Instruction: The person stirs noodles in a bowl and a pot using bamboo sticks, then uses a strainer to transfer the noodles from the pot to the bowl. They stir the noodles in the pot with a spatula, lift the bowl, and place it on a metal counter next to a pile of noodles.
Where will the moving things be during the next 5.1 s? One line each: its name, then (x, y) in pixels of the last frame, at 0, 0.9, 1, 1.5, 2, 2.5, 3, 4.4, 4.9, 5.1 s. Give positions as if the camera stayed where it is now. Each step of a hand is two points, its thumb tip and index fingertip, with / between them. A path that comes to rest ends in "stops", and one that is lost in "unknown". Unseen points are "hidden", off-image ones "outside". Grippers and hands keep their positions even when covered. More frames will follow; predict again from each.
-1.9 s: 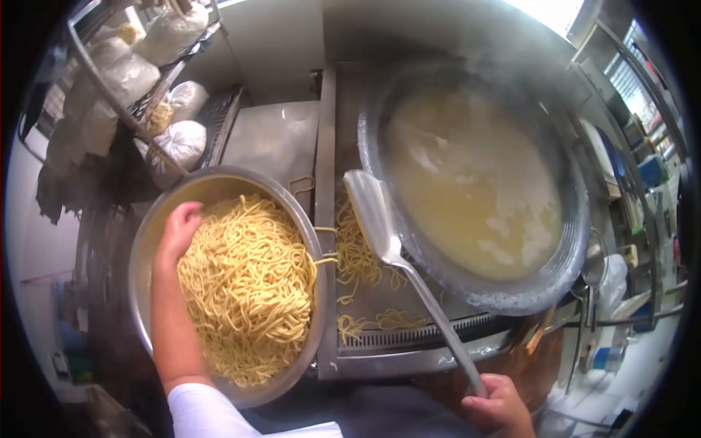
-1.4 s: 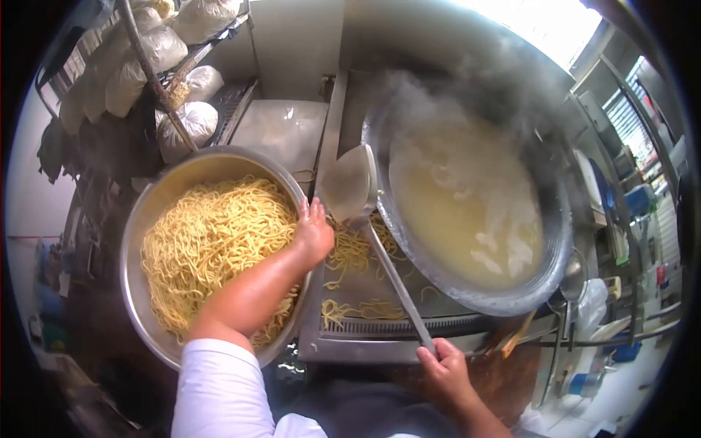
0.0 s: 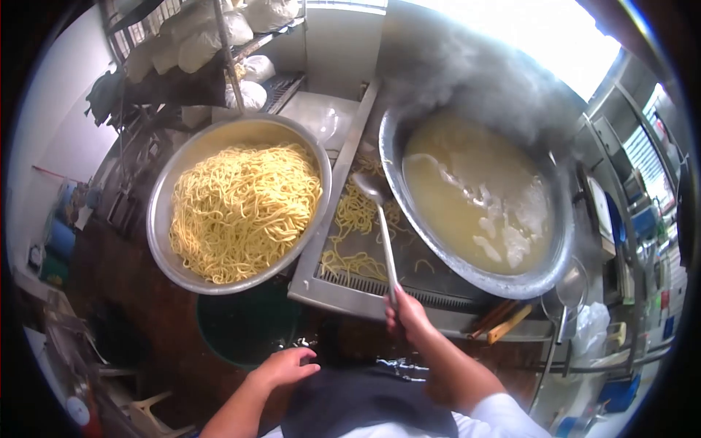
long metal spatula: (387, 243) (399, 272) (409, 284) (445, 305) (466, 299) (414, 282) (334, 178) (404, 242) (390, 194) (392, 250)
small clump of loose noodles: (356, 217) (361, 263) (361, 263) (345, 270) (373, 265) (360, 241) (225, 166) hidden hidden hidden
left hand: (317, 366)/(313, 355) (320, 334)/(315, 322) (323, 344)/(318, 331) (332, 354)/(325, 342) (338, 263)/(335, 260) (358, 250)/(357, 249) (200, 180)/(193, 165) (273, 365)/(266, 364) (309, 317)/(303, 311) (313, 325)/(309, 319)
right hand: (397, 284)/(387, 300) (416, 312)/(407, 330) (420, 311)/(408, 328) (513, 351)/(521, 337) (522, 320)/(525, 321) (459, 312)/(461, 314) (406, 194)/(419, 195) (465, 269)/(465, 272) (462, 245)/(468, 244) (417, 322)/(420, 321)

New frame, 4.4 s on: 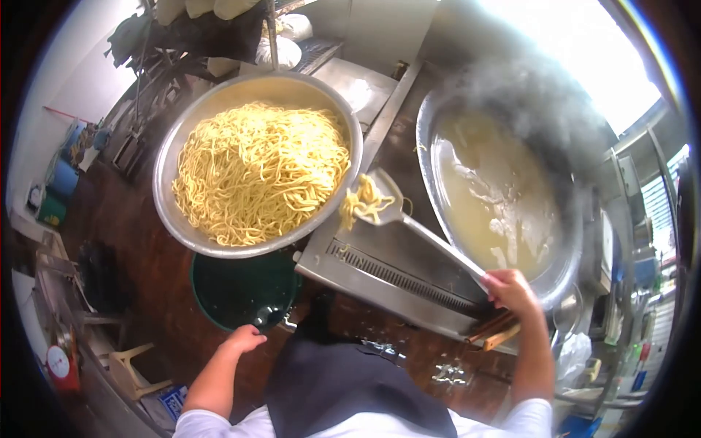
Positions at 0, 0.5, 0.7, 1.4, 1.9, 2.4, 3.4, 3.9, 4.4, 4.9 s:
long metal spatula: (429, 235) (431, 185) (418, 242) (409, 273) (385, 303) (434, 291) (421, 172) (471, 241) (396, 281) (413, 251)
left hand: (267, 337)/(259, 334) (315, 295)/(309, 287) (318, 303)/(313, 295) (279, 376)/(273, 370) (259, 335)/(254, 330) (274, 314)/(268, 303) (290, 348)/(281, 341) (274, 329)/(267, 329) (280, 296)/(278, 295) (237, 340)/(231, 340)
right hand: (484, 275)/(483, 278) (495, 255)/(497, 254) (430, 321)/(432, 320) (406, 295)/(394, 304) (394, 340)/(381, 352) (474, 353)/(487, 344) (493, 230)/(498, 251) (513, 300)/(514, 303) (399, 341)/(401, 336) (394, 309)/(414, 288)

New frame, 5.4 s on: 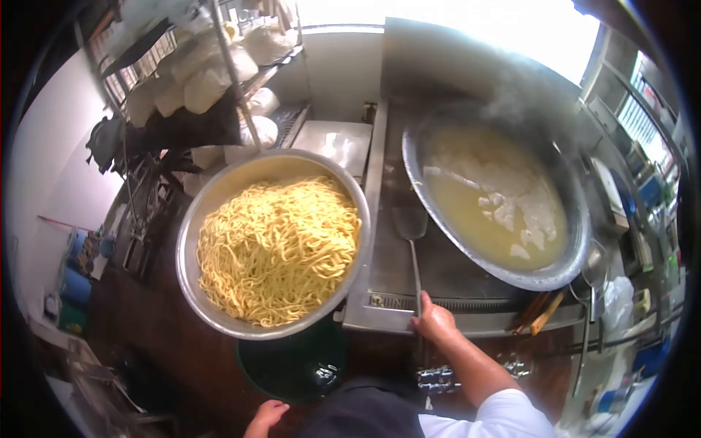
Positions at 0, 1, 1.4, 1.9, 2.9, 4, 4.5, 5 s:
long metal spatula: (416, 268) hidden hidden hidden hidden hidden hidden (408, 292)

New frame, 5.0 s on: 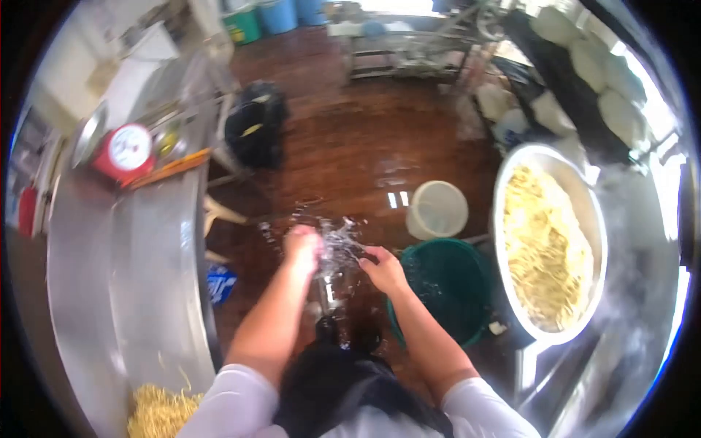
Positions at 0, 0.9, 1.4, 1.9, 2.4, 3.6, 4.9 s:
left hand: (315, 236)/(310, 233) (343, 141)/(338, 145) (392, 113)/(388, 111) (460, 121)/(459, 118) (456, 156)/(454, 157) (425, 207)/(424, 204) (528, 155)/(524, 154)
right hand: (365, 260)/(371, 249) (407, 287)/(403, 291) (441, 243)/(434, 250) (330, 205)/(327, 206) (294, 154)/(295, 151) (279, 224)/(276, 220) (507, 264)/(498, 265)

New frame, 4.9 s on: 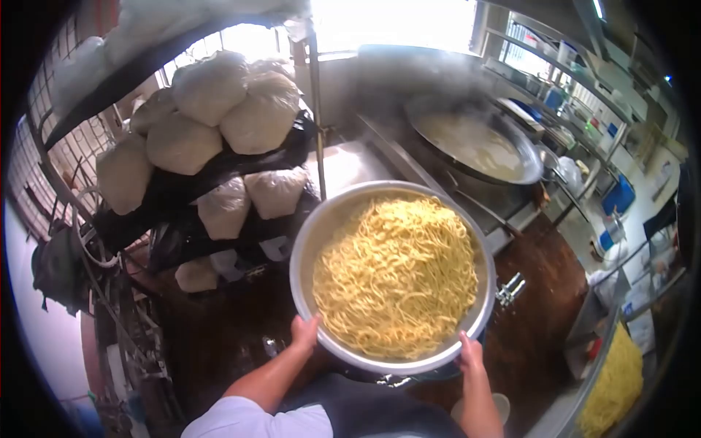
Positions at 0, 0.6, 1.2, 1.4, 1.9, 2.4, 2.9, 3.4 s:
large steel bowl of noodles: (392, 277) (392, 275) (393, 271) (394, 269) (406, 276) (428, 295) (460, 283) (453, 260)
left hand: (318, 312)/(312, 313) (318, 218)/(307, 219) (309, 242)/(301, 244) (313, 232)/(307, 234) (332, 232)/(330, 235) (395, 214)/(399, 211) (435, 227)/(448, 225) (428, 211)/(431, 217)
right hand: (461, 330)/(456, 335) (477, 308)/(483, 313) (477, 282)/(486, 289) (476, 292)/(484, 301) (480, 304)/(489, 322) (488, 348)/(493, 364) (396, 328)/(421, 337) (394, 291)/(397, 315)

